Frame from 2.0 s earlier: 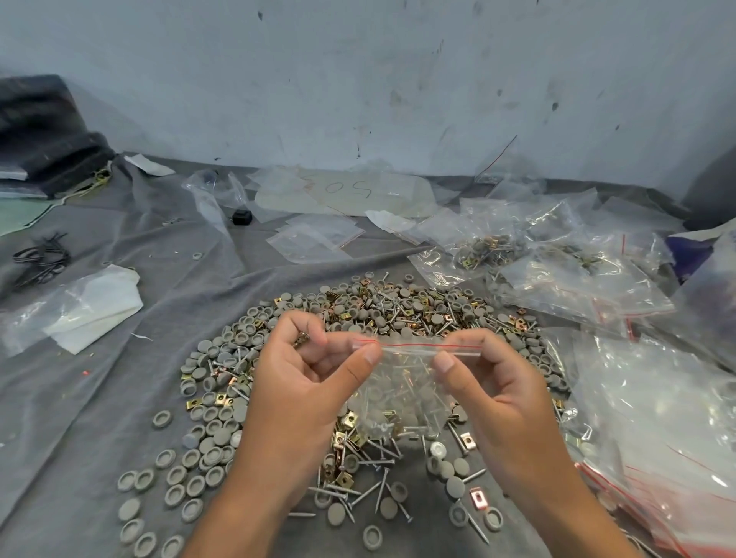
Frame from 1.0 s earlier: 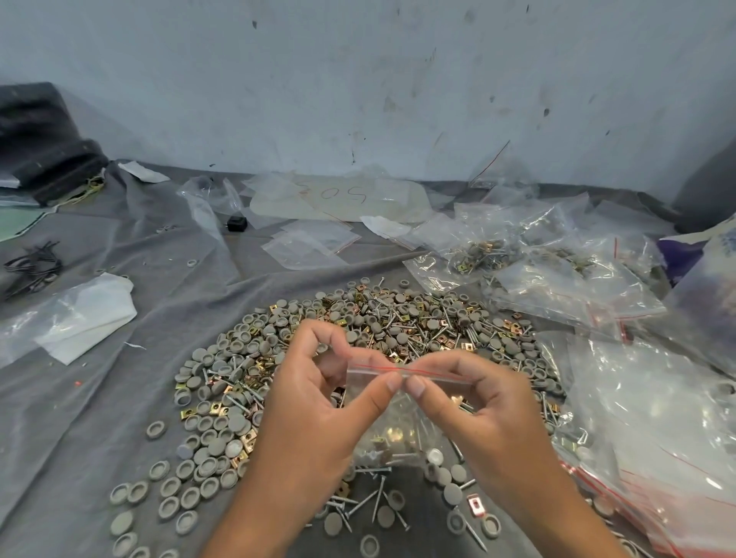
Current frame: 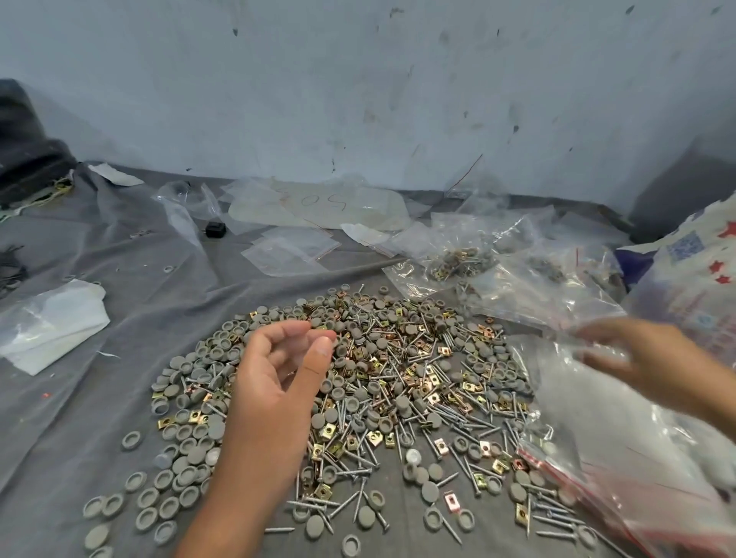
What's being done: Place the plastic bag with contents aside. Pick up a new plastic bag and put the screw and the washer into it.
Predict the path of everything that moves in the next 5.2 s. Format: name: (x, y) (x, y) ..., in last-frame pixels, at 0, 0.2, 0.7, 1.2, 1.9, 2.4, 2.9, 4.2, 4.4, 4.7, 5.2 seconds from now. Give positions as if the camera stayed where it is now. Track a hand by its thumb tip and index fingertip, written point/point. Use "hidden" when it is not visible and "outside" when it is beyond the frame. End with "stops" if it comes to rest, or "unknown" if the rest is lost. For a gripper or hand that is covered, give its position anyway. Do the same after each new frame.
clear zip bag with red seal: hidden hidden (455, 346) (365, 353) (265, 312) (319, 318) (304, 340) (336, 391) stops
left hand: (328, 346)/(315, 324) (331, 353)/(320, 331) (411, 392)/(397, 383) (389, 386)/(376, 392) (256, 333)/(252, 335) (262, 352)/(285, 325) (289, 354)/(304, 326) (358, 397)/(348, 365) stops
right hand: (569, 356)/(569, 338) (599, 440)/(597, 414) (460, 332)/(420, 333) (375, 386)/(372, 351) (344, 425)/(331, 383) (371, 407)/(369, 400) (395, 395)/(389, 385) (387, 403)/(384, 379) (383, 437)/(377, 409) (381, 405)/(375, 391) (378, 399)/(370, 384)

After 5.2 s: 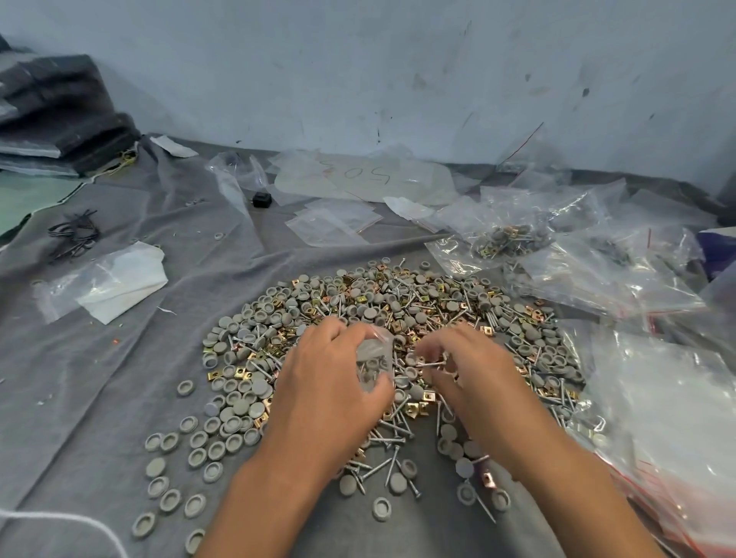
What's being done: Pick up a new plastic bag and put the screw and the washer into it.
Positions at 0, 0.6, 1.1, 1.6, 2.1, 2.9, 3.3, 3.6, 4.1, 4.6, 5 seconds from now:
silver screw: hidden hidden hidden hidden hidden hidden (420, 362) (384, 358) hidden hidden hidden
right hand: (416, 371)/(408, 355) (404, 373)/(395, 348) (386, 356)/(384, 337) (406, 367)/(403, 336) (381, 358)/(377, 331) (398, 371)/(399, 366) (422, 349)/(421, 360) (400, 359)/(395, 350) (381, 370)/(383, 336) (398, 379)/(396, 362) (398, 371)/(395, 369)

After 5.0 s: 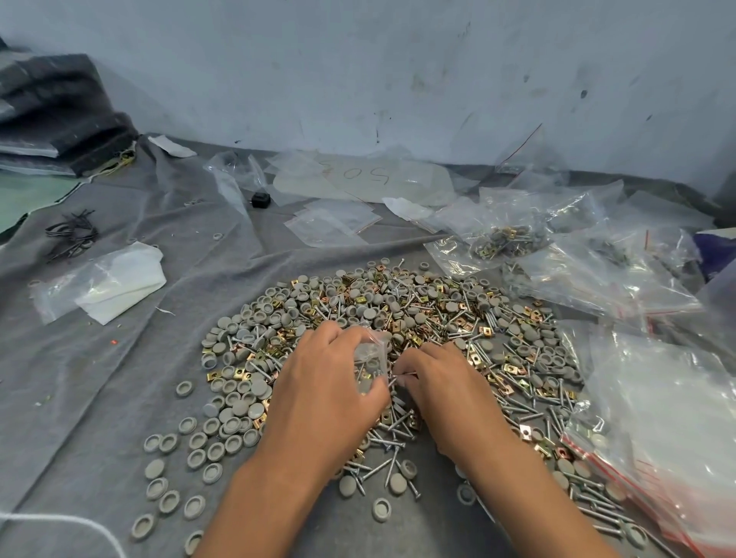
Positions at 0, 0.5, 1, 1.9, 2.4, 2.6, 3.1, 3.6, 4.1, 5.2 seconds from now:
brass square washer: hidden hidden hidden hidden hidden hidden hidden hidden (421, 371) (382, 362)
right hand: (397, 371)/(395, 370) (389, 382)/(388, 376) (419, 337)/(419, 335) (389, 377)/(397, 354) (387, 380)/(382, 364) (394, 384)/(393, 377) (391, 355)/(380, 336) (407, 425)/(402, 397) (425, 362)/(418, 373) (379, 369)/(376, 354)

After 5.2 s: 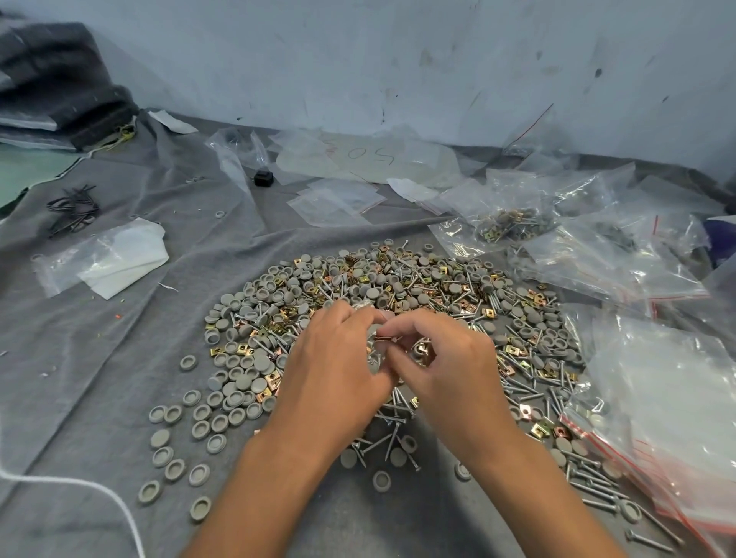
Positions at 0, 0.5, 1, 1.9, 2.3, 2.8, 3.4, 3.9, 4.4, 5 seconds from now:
brass square washer: hidden hidden hidden (418, 376) (391, 327) hidden hidden hidden hidden hidden
right hand: (382, 346)/(379, 331) (419, 374)/(421, 362) (432, 364)/(425, 352) (416, 373)/(414, 367) (392, 332)/(389, 321) (413, 354)/(406, 338) (408, 348)/(390, 323) (399, 354)/(391, 338) (416, 316)/(405, 319) (382, 338)/(387, 326)

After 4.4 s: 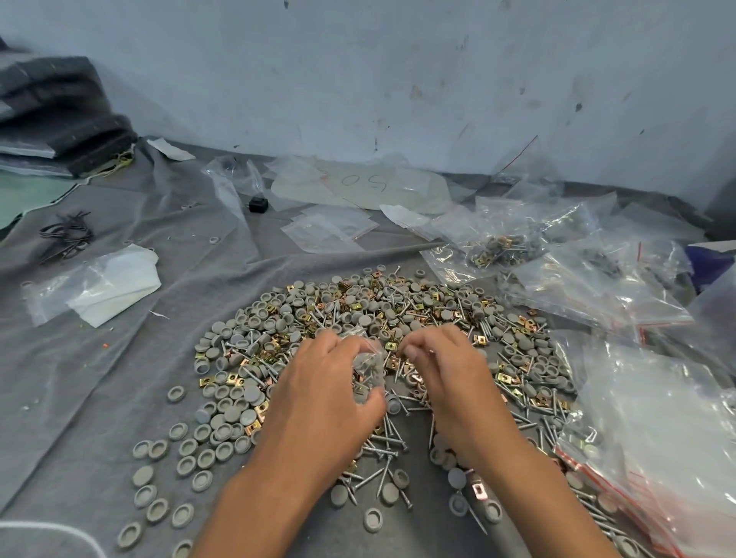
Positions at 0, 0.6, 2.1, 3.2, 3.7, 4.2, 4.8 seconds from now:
clear zip bag with red seal: (368, 368) (365, 370) (349, 334) (401, 382) (413, 386) (404, 320) (571, 283)
left hand: (389, 379)/(385, 336) (392, 380)/(383, 344) (318, 297)/(325, 292) (395, 343)/(394, 333) (403, 343)/(400, 340) (369, 325)/(371, 293) (346, 311)/(353, 289)
right hand: (407, 345)/(396, 347) (373, 369)/(377, 357) (397, 369)/(383, 340) (418, 337)/(416, 335) (406, 351)/(432, 309) (415, 277)/(422, 255) (598, 274)/(611, 276)

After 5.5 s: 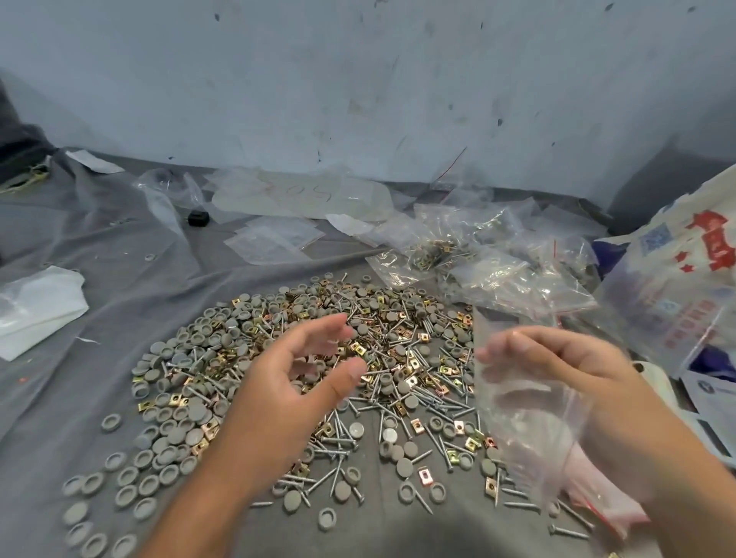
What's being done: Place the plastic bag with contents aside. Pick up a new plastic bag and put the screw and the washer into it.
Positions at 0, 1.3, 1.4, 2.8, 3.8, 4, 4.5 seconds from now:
clear zip bag with red seal: (529, 414) (351, 381) (354, 378) (328, 330) (339, 375) (341, 372) (334, 356)
gray round plastic washer: hidden (337, 500) (337, 500) (338, 498) (353, 375) hidden hidden
left hand: (366, 364)/(353, 318) (334, 384)/(342, 371) (334, 381)/(340, 375) (307, 359)/(316, 349) (350, 396)/(347, 344) (348, 396)/(352, 351) (314, 365)/(343, 334)
right hand: (504, 334)/(482, 357) (345, 364)/(367, 364) (345, 361)/(372, 356) (330, 510)/(332, 474) (353, 371)/(356, 348) (347, 376)/(347, 366) (370, 467)/(368, 437)

